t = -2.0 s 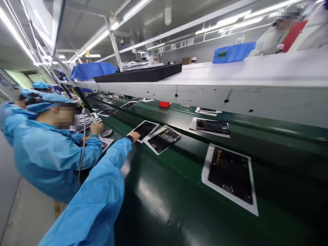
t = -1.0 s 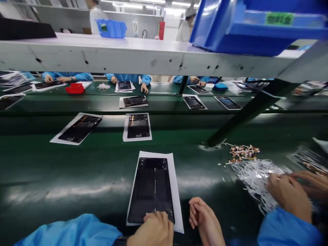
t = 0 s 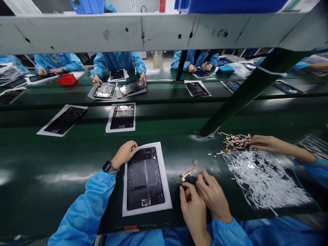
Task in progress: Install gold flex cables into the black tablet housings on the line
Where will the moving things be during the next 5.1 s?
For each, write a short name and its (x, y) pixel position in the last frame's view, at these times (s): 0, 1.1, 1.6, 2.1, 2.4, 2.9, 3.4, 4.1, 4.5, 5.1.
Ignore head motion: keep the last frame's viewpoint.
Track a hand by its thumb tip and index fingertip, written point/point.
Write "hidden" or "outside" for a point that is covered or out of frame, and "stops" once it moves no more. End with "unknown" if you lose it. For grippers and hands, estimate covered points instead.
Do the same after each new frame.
gold flex cable: (189, 172) (139, 162) (132, 161) (132, 161) (132, 160) (135, 163) (134, 164) (135, 165) (135, 165) (134, 168)
left hand: (139, 148)/(137, 148) (132, 169)/(134, 160) (122, 175)/(128, 172) (124, 175)/(131, 168) (124, 171)/(129, 166) (127, 174)/(132, 170) (129, 174)/(132, 173) (132, 177)/(136, 174) (132, 177)/(136, 175) (130, 176)/(134, 169)
right hand: (201, 185)/(192, 181) (134, 154)/(137, 155) (132, 155)/(131, 157) (133, 156)/(133, 152) (133, 155)/(135, 150) (132, 158)/(135, 151) (133, 156)/(134, 150) (134, 157)/(136, 149) (133, 157)/(136, 149) (138, 148)/(135, 151)

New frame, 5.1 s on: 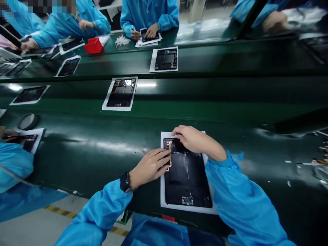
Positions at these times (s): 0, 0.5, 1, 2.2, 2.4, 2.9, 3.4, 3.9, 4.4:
left hand: (169, 166)/(173, 159) (165, 173)/(173, 166) (165, 177)/(168, 153) (166, 179)/(168, 153) (166, 178)/(168, 153) (165, 178)/(168, 153) (166, 172)/(170, 167) (167, 178)/(170, 154) (166, 178)/(168, 157)
right hand: (178, 135)/(173, 137) (180, 165)/(175, 165) (173, 170)/(167, 170) (170, 167)/(173, 168) (170, 167)/(173, 169) (167, 168)/(170, 172) (170, 166)/(172, 170) (167, 170)/(169, 173) (168, 169)/(169, 171)

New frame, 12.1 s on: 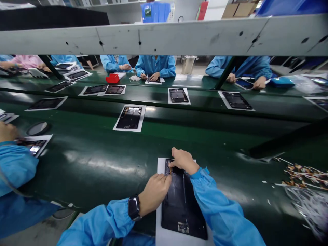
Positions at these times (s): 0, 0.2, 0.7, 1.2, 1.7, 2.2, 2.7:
left hand: (166, 183)/(171, 180) (168, 183)/(171, 182) (169, 187)/(172, 186) (171, 188)/(172, 187) (169, 189)/(173, 183) (164, 190)/(172, 179) (164, 198)/(170, 174)
right hand: (171, 166)/(173, 156) (170, 164)/(172, 157) (171, 164)/(174, 157) (171, 164)/(175, 157) (186, 167)/(181, 169) (177, 188)/(175, 190) (172, 189)/(170, 188)

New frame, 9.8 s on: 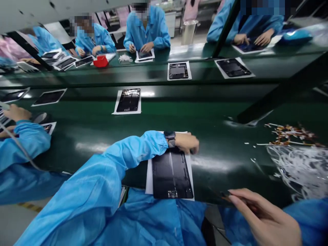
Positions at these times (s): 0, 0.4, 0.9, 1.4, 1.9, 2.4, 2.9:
gold flex cable: (225, 197) (210, 185) (169, 139) (157, 146) (157, 149) stops
left hand: (188, 152)/(194, 153) (165, 142)/(164, 139) (162, 141)/(165, 133) (155, 154)/(155, 155) (155, 156)/(158, 155) (155, 157)/(158, 156) (158, 160)/(161, 159)
right hand: (230, 197)/(229, 192) (213, 188)/(211, 179) (165, 138)/(165, 141) (158, 141)/(157, 142) (158, 143)/(161, 136) stops

